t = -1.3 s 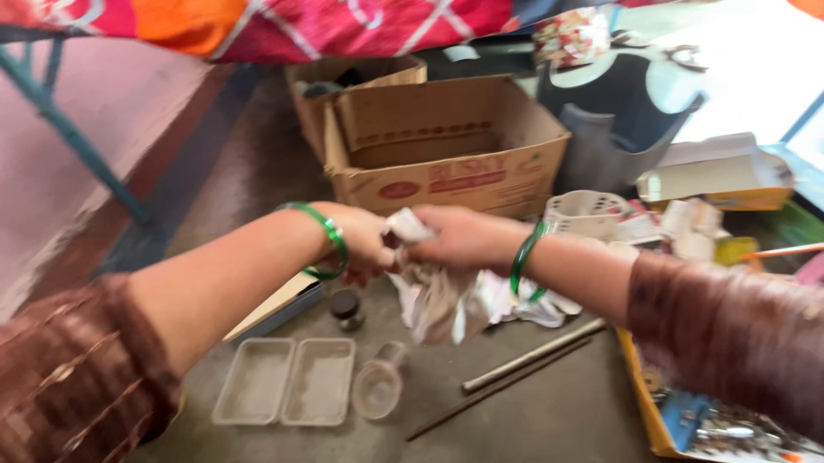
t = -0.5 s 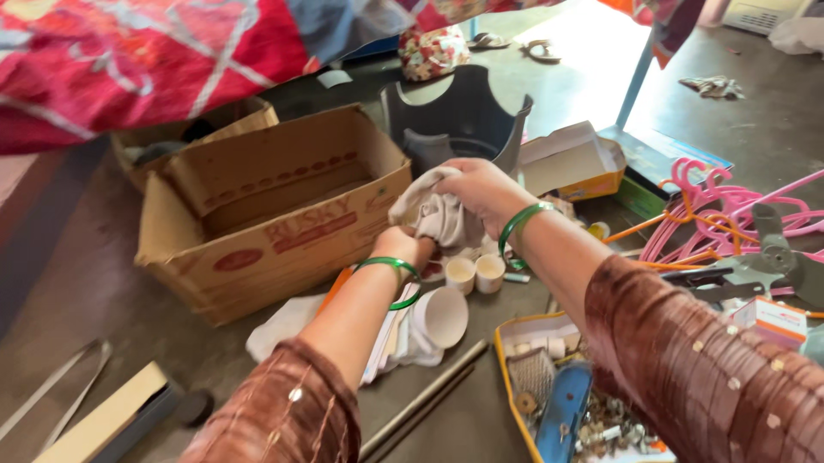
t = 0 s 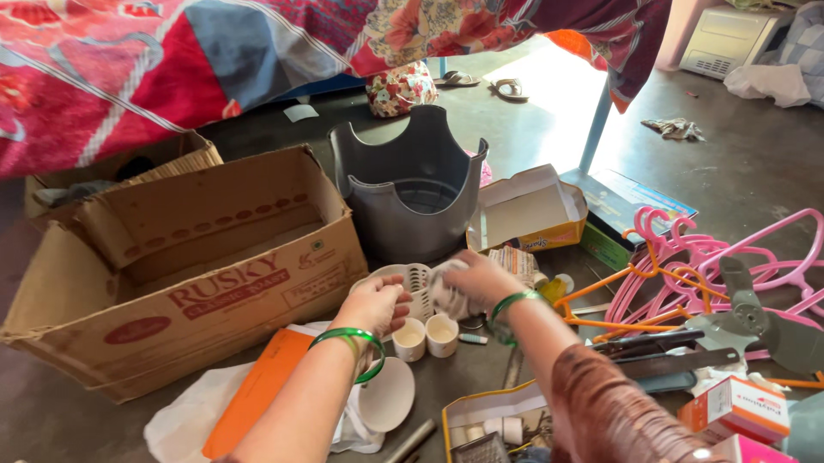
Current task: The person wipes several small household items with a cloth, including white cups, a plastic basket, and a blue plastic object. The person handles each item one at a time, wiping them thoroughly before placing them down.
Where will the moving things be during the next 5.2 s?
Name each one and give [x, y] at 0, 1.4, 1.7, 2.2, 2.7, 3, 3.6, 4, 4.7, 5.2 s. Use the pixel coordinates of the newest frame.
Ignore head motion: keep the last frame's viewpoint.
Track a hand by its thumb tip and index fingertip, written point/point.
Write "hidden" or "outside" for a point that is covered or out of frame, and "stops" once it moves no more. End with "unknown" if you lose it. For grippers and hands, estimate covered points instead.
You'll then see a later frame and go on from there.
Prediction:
off-white wiping cloth: [449, 291] [441, 337] [401, 335] outside outside [340, 450] hidden outside outside outside
small white cup: [442, 336] [437, 344] [366, 329] [337, 331] [285, 335] [224, 339] outside outside outside outside
left hand: [397, 288]/[402, 281] [397, 333]/[409, 335] [331, 300]/[339, 319] [254, 331]/[283, 353] [179, 306]/[213, 356] [161, 261]/[207, 305] outside/[50, 460] [87, 448]/[166, 461] [107, 441]/[171, 460] [49, 449]/[142, 456]
right hand: [444, 278]/[444, 270] [448, 348]/[444, 325] [385, 326]/[384, 318] outside/[235, 459] outside [339, 410]/[375, 357] unknown

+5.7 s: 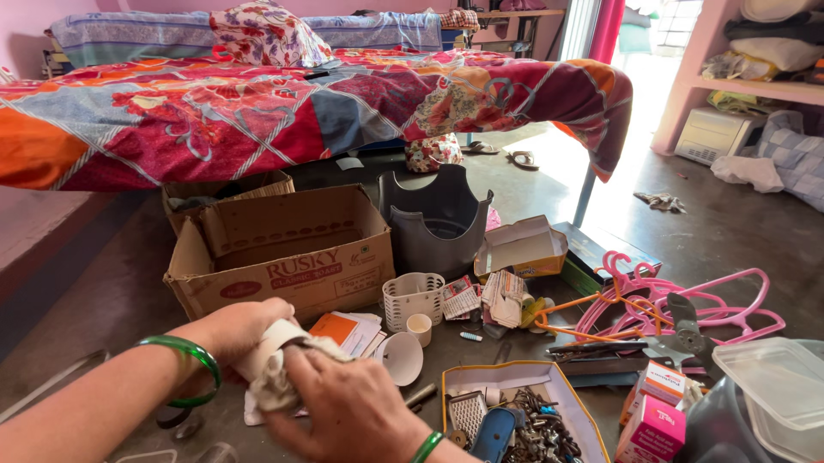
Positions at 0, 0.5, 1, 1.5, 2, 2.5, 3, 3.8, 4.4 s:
off-white wiping cloth: [281, 373] [297, 348] [319, 344] [373, 325] [355, 343] [328, 350] [363, 349] [333, 333] [340, 351]
small white cup: [268, 347] [278, 329] [298, 330] [334, 335] [323, 314] [334, 325] [345, 337] [340, 311] [314, 313]
left hand: [289, 311]/[302, 339] [285, 280]/[303, 308] [283, 277]/[293, 301] [362, 345]/[354, 309] [338, 304]/[304, 300] [323, 320]/[314, 346] [342, 291]/[350, 303] [323, 266]/[326, 312] [296, 272]/[312, 297]
right hand: [276, 412]/[303, 379] [284, 369]/[294, 372] [334, 317]/[304, 336] [367, 292]/[353, 314] [374, 309]/[345, 315] [356, 302]/[345, 301] [370, 294]/[345, 307] [334, 306]/[353, 301] [359, 302]/[332, 307]

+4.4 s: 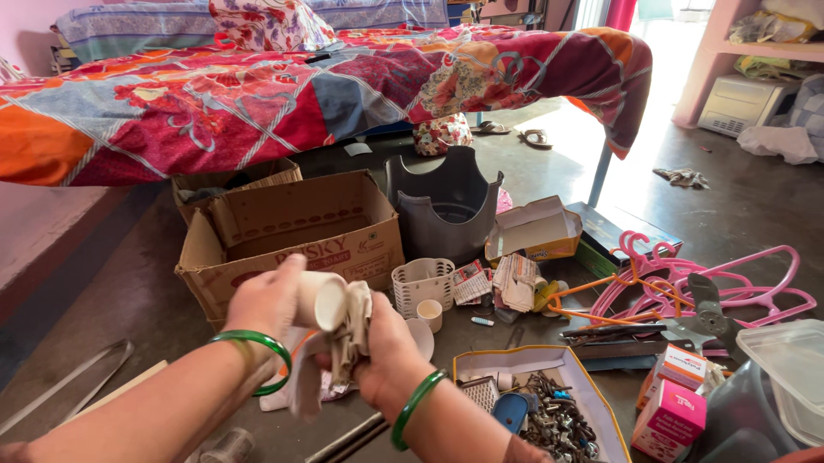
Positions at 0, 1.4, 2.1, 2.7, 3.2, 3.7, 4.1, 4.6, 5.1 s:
off-white wiping cloth: [345, 337] [376, 303] [329, 340] [309, 353] [268, 373] [196, 405] outside outside outside
small white cup: [318, 300] [348, 344] [280, 356] [199, 392] [128, 423] [60, 453] outside outside outside
left hand: [298, 258]/[316, 283] [364, 306]/[346, 318] [293, 386]/[310, 260] [280, 360]/[322, 284] [224, 362]/[252, 336] outside/[102, 433] outside outside outside
right hand: [363, 287]/[336, 293] [382, 289]/[374, 287] [319, 390]/[307, 346] [313, 361]/[303, 349] [283, 356]/[259, 360] [225, 368]/[189, 375] [107, 461]/outside outside outside

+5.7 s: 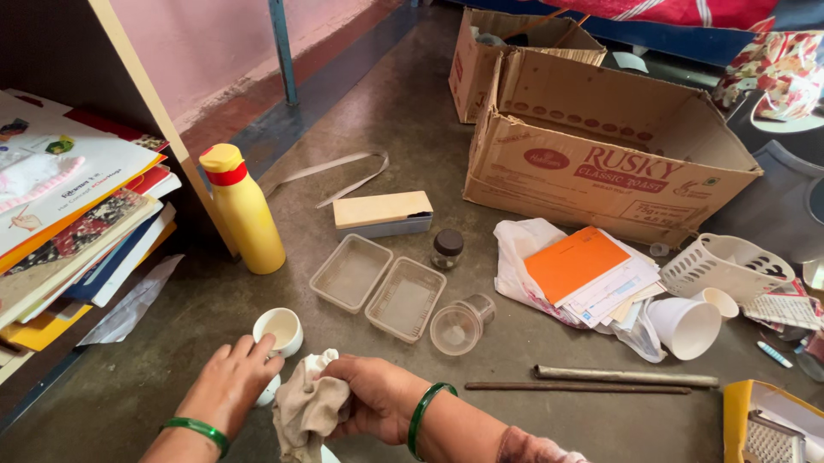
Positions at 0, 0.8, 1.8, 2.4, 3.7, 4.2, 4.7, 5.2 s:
off-white wiping cloth: [306, 409] [492, 277] outside [789, 312] [735, 338] [732, 331] [731, 339] outside
small white cup: [266, 388] [316, 407] hidden hidden hidden hidden hidden hidden
small white cup: [717, 304] [717, 304] [717, 304] [717, 304] [717, 304] [723, 301] [723, 309] [773, 273]
left hand: [253, 380]/[277, 362] [494, 240]/[506, 265] outside outside/[807, 262] [772, 254]/[719, 270] [781, 251]/[737, 273] [770, 252]/[728, 277] outside
right hand: [323, 371]/[310, 379] [505, 276]/[498, 251] outside [818, 331]/[799, 302] [752, 343]/[724, 312] [737, 335]/[732, 318] [749, 331]/[724, 313] outside

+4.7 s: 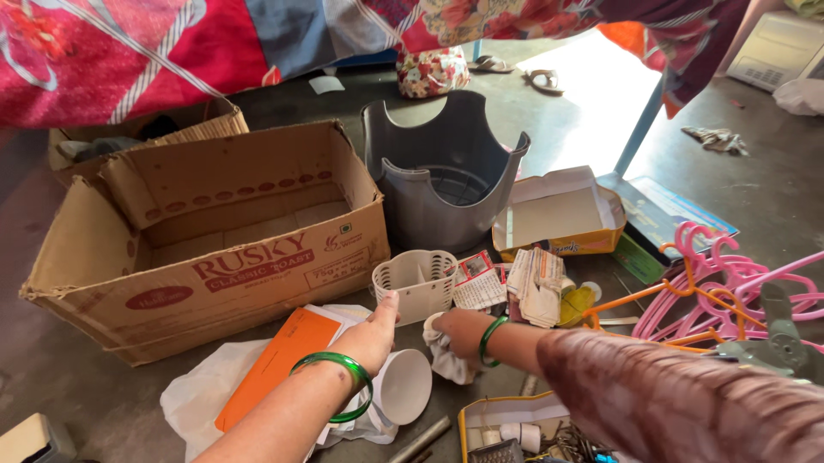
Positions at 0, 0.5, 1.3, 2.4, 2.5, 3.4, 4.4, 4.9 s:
off-white wiping cloth: [449, 358] [385, 348] [400, 272] outside [113, 436] outside outside outside
small white cup: [435, 328] [405, 319] [207, 260] [111, 353] [100, 363] hidden hidden [143, 443]
left hand: [391, 297]/[396, 320] [342, 257]/[389, 288] [124, 149]/[253, 252] outside/[137, 308] outside/[157, 306] [161, 320]/[215, 354] [109, 248]/[233, 312] [171, 312]/[250, 383]
right hand: [457, 342]/[436, 332] [407, 349]/[384, 307] unknown

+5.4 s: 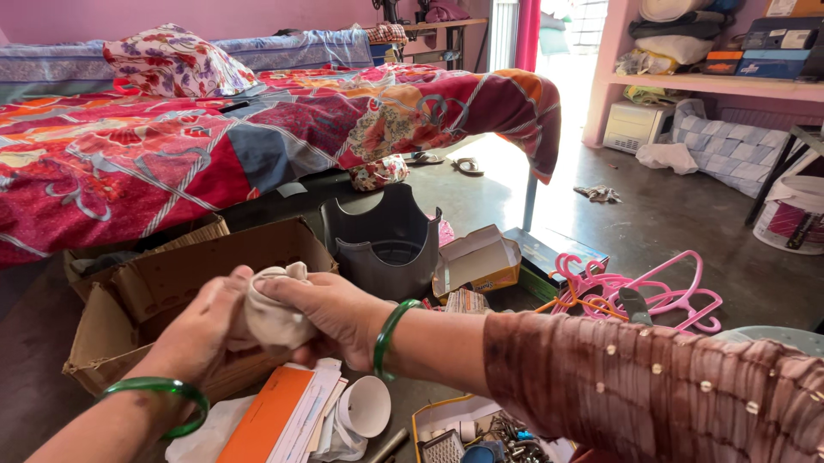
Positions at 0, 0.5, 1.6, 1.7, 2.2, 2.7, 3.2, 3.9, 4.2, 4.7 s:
off-white wiping cloth: [278, 309] [301, 282] [264, 309] [273, 298] [253, 315] [236, 319] [210, 348] [222, 319] [249, 298] [238, 294]
small white cup: [252, 315] [284, 335] hidden hidden hidden hidden hidden [231, 358] [219, 316] [212, 326]
left hand: [238, 274]/[270, 286] [274, 284]/[305, 310] [250, 286]/[275, 297] [249, 283]/[277, 295] [235, 288]/[258, 298] [226, 303]/[253, 308] [212, 322]/[238, 338] [193, 309]/[229, 313] [172, 283]/[208, 292] [164, 298]/[210, 307]
right hand: [265, 278]/[262, 310] [284, 269]/[285, 295] [256, 354]/[254, 291] [265, 340]/[259, 295] [241, 358]/[244, 315] [238, 375]/[213, 346] [211, 403]/[217, 340] [195, 344]/[203, 327] [250, 249]/[228, 272] [212, 286]/[207, 286]

